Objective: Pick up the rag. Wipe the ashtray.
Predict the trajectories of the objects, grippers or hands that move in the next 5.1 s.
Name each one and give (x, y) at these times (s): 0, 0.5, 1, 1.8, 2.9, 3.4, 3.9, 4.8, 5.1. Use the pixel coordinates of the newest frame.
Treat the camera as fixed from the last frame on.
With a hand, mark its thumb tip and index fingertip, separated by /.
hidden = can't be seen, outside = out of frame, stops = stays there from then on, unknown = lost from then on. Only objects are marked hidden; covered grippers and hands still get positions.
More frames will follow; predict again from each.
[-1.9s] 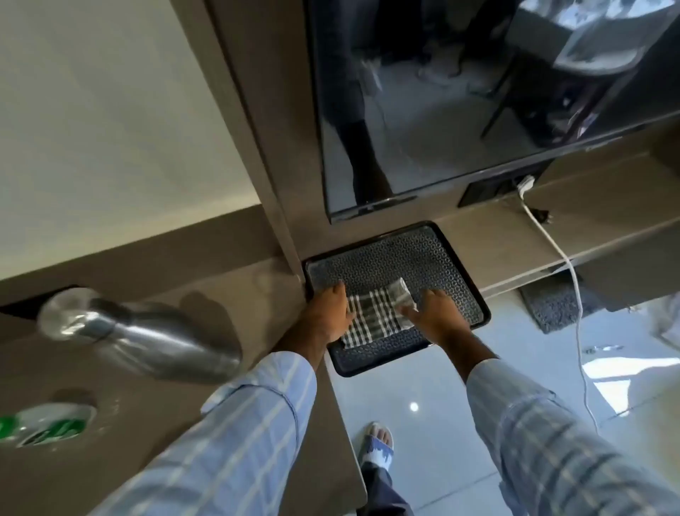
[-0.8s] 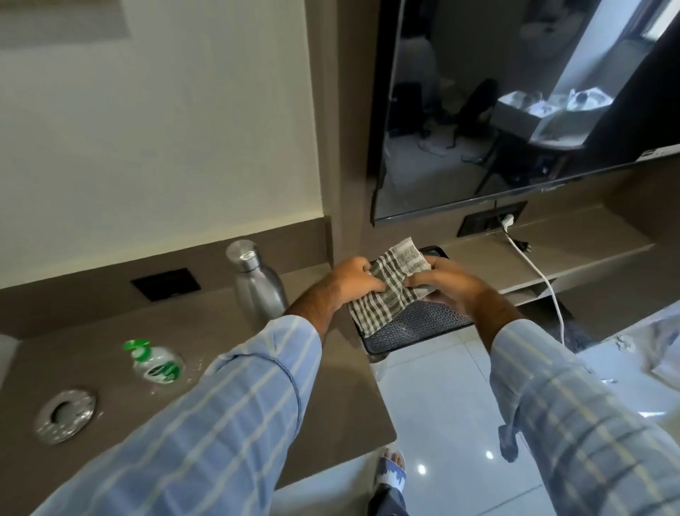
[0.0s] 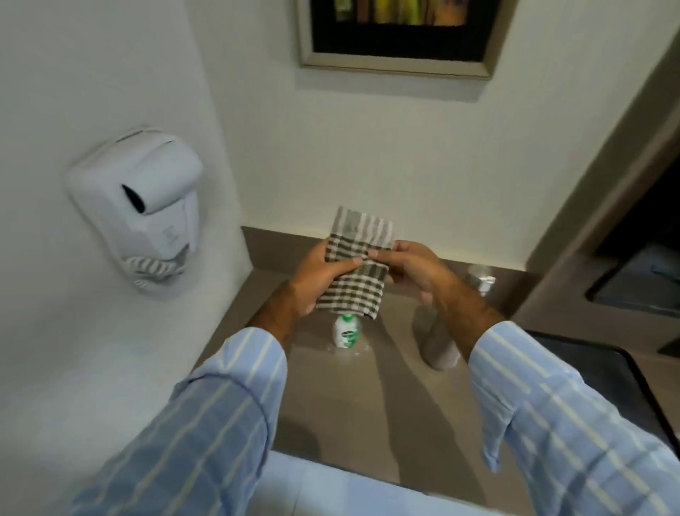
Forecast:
checkered rag: (356, 263) (217, 336) (249, 317) (284, 264) (305, 258) (316, 261) (266, 290) (287, 351) (271, 427)
round steel ashtray: (273, 332) (273, 332) (269, 330) hidden hidden hidden (313, 243) (297, 271) (277, 286)
left hand: (351, 267)/(348, 253) (219, 328)/(205, 319) (246, 318)/(248, 319) (280, 272)/(287, 261) (295, 266)/(299, 239) (304, 279)/(309, 248) (256, 281)/(267, 271) (285, 366)/(293, 350) (268, 437)/(280, 417)
right hand: (360, 258)/(361, 259) (288, 331)/(286, 335) (284, 314)/(279, 324) (290, 267)/(275, 267) unknown

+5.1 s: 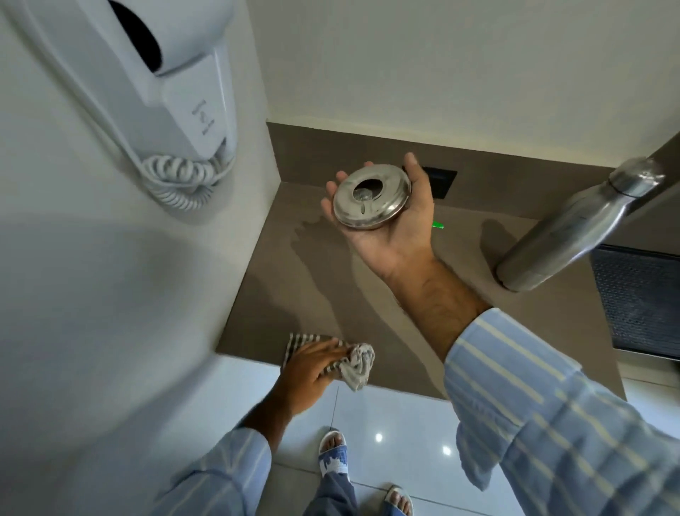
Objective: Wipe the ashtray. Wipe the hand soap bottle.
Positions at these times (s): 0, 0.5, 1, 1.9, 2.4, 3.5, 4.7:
checkered rag: (340, 360) (273, 343) (300, 277) (309, 222) (442, 194) (510, 100) (451, 103)
round steel ashtray: (371, 197) (351, 298) (327, 273) (318, 260) stops
hand soap bottle with green pump: (437, 227) (437, 227) (437, 227) (437, 227) (434, 223) (496, 159) (603, 106)
left hand: (338, 370)/(348, 349) (256, 323)/(278, 312) (287, 257)/(298, 257) (304, 208)/(306, 216) (430, 202)/(428, 200) (476, 95)/(492, 69) (482, 78)/(485, 82)
right hand: (398, 159)/(362, 166) (353, 277)/(348, 283) (332, 264)/(325, 269) (377, 270)/(391, 281) (406, 256)/(416, 241) (436, 186)/(427, 154) (505, 105)/(476, 119)

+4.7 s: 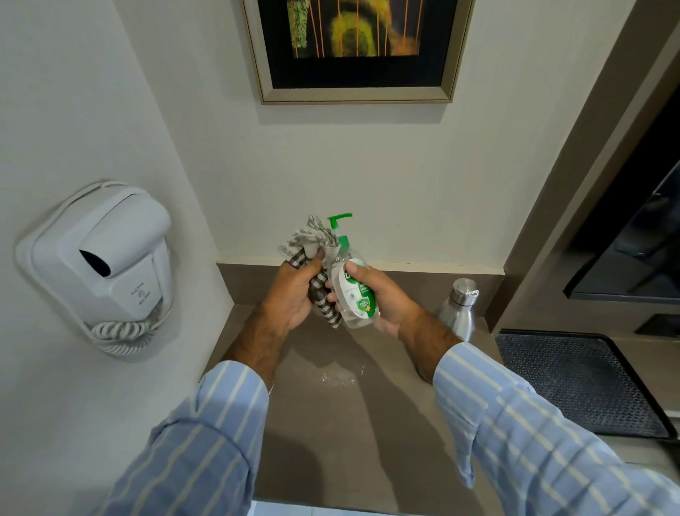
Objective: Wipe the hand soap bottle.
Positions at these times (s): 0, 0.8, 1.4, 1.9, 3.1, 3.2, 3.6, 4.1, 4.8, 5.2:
checkered rag: (313, 264) (342, 239) (299, 271) (315, 220) (339, 338) (348, 351) (342, 414) (321, 419) (330, 403) (313, 485)
hand soap bottle with green pump: (352, 285) (333, 259) (314, 263) (324, 266) (369, 311) (371, 312) (367, 314) (361, 326) (361, 331) (339, 343)
left hand: (328, 249)/(336, 248) (344, 245)/(324, 223) (301, 235)/(324, 237) (319, 227)/(321, 223) (339, 343)/(340, 334) (354, 348)/(355, 343) (340, 422)/(339, 417) (318, 412)/(320, 419) (322, 409)/(325, 401) (320, 447)/(321, 455)
right hand: (342, 265)/(331, 272) (328, 273)/(331, 250) (306, 240)/(316, 258) (330, 242)/(320, 237) (373, 303)/(370, 297) (375, 303)/(372, 296) (371, 306)/(367, 299) (363, 318)/(362, 315) (365, 323)/(362, 319) (341, 347)/(345, 329)

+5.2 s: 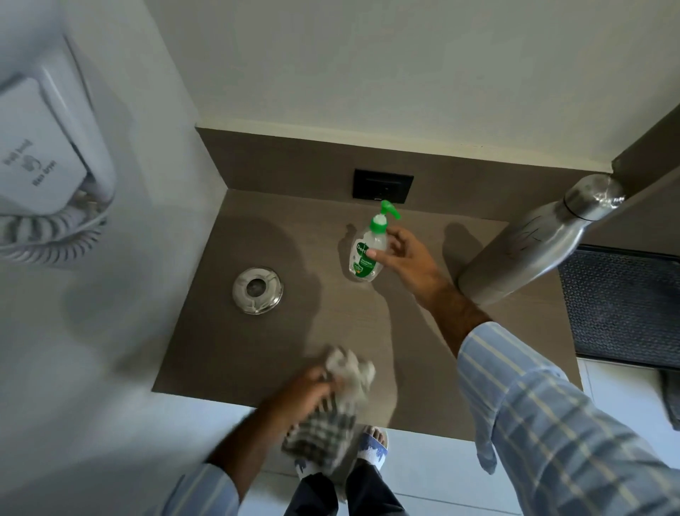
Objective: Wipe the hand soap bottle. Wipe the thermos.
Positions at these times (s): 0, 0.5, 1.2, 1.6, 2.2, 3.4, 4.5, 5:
checkered rag: (333, 410) (331, 290) (324, 301) (376, 389) (537, 225) (524, 232) (557, 231) (433, 258)
hand soap bottle with green pump: (369, 252) (361, 275) (365, 288) stops
steel thermos: (534, 245) (534, 245) (534, 245) (534, 245) (553, 244) (578, 227) (574, 234) (628, 228)
left hand: (341, 372)/(341, 377) (322, 267)/(330, 263) (311, 279)/(316, 280) (375, 351)/(386, 349) (539, 198)/(523, 183) (519, 224)/(510, 219) (560, 208)/(552, 199) (432, 260)/(429, 249)
right hand: (372, 257)/(377, 234) (365, 291)/(363, 264) (370, 319)/(370, 274) (489, 342)/(483, 346) (579, 178)/(549, 189) (615, 177)/(592, 179) (589, 181)/(585, 170) (670, 177)/(666, 161)

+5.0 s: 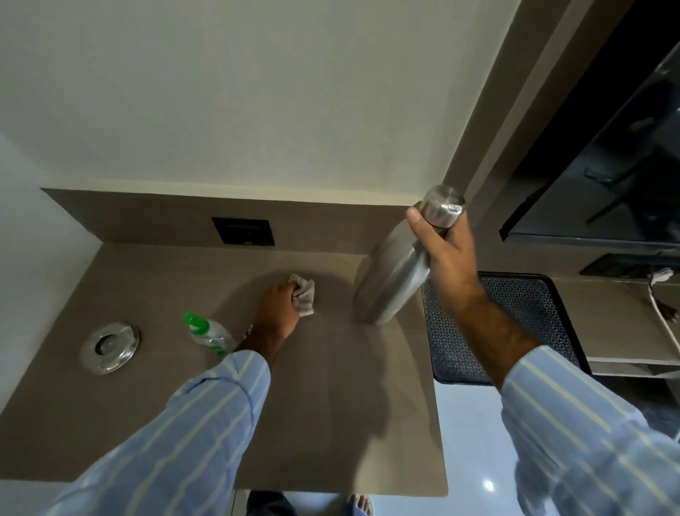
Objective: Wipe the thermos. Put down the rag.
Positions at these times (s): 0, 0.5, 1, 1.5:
checkered rag: (297, 297) (375, 423) (341, 458) (382, 419)
steel thermos: (402, 261) (442, 302) (369, 321) (365, 324)
left hand: (294, 299)/(295, 288) (372, 420)/(373, 405) (358, 439)/(354, 429) (394, 392)/(395, 382)
right hand: (407, 214)/(419, 199) (440, 256)/(456, 235) (348, 281)/(357, 259) (412, 293)/(410, 262)

